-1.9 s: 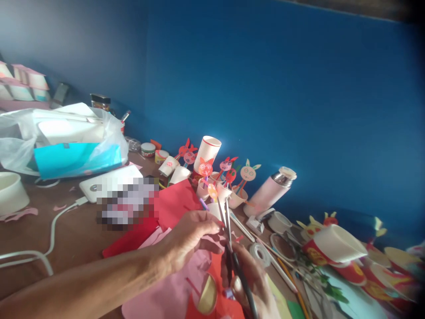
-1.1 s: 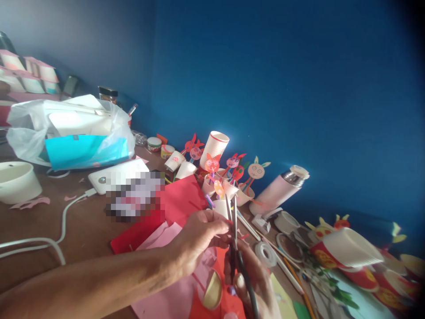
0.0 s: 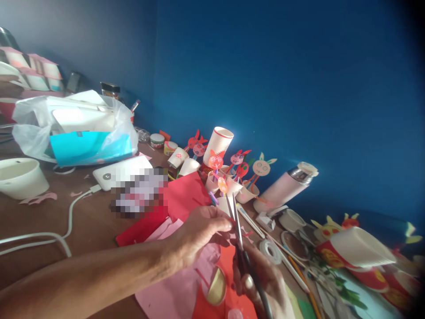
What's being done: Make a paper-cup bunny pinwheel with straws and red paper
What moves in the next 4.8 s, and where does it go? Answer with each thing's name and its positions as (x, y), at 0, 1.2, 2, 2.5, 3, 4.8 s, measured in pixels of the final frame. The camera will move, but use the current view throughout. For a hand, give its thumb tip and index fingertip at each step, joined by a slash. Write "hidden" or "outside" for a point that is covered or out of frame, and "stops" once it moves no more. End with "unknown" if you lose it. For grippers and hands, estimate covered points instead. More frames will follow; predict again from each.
black-handled scissors: (240, 244) (238, 243) (238, 244) (238, 243) (241, 244) outside
left hand: (232, 226)/(231, 228) (229, 222)/(228, 222) (233, 225)/(232, 226) (232, 226)/(230, 227) (231, 226)/(230, 227) (234, 258)/(234, 259)
right hand: (245, 275)/(232, 242) (247, 278)/(236, 243) (242, 277)/(232, 239) (242, 273)/(230, 238) (249, 278)/(233, 242) outside

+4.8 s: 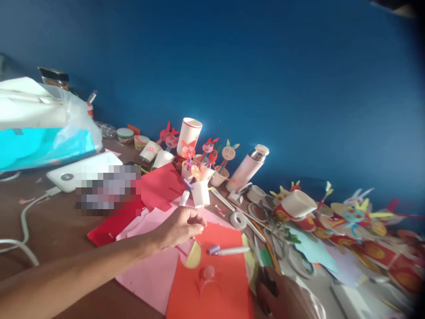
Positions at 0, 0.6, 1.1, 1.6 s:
black-handled scissors: (268, 282) hidden hidden (254, 264)
white marker pen: (232, 251) (232, 251) (244, 240) (258, 226)
left hand: (204, 229)/(204, 230) (200, 237)/(206, 240) (197, 235)/(205, 238) (201, 232)/(200, 241)
right hand: (266, 283)/(265, 281) (236, 238)/(228, 226) unknown

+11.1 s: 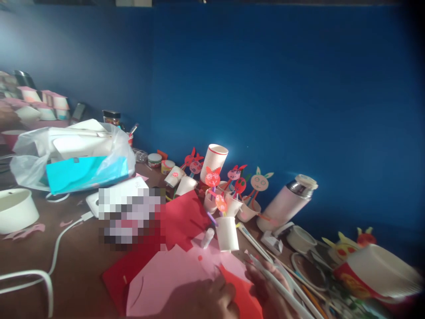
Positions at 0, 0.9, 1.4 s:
white marker pen: (280, 287) (278, 304) (274, 304)
left hand: (234, 317)/(226, 313) (234, 281)/(247, 276) (230, 280)/(236, 288)
right hand: (262, 274)/(260, 263) (294, 292)/(259, 270) (288, 293)/(252, 269)

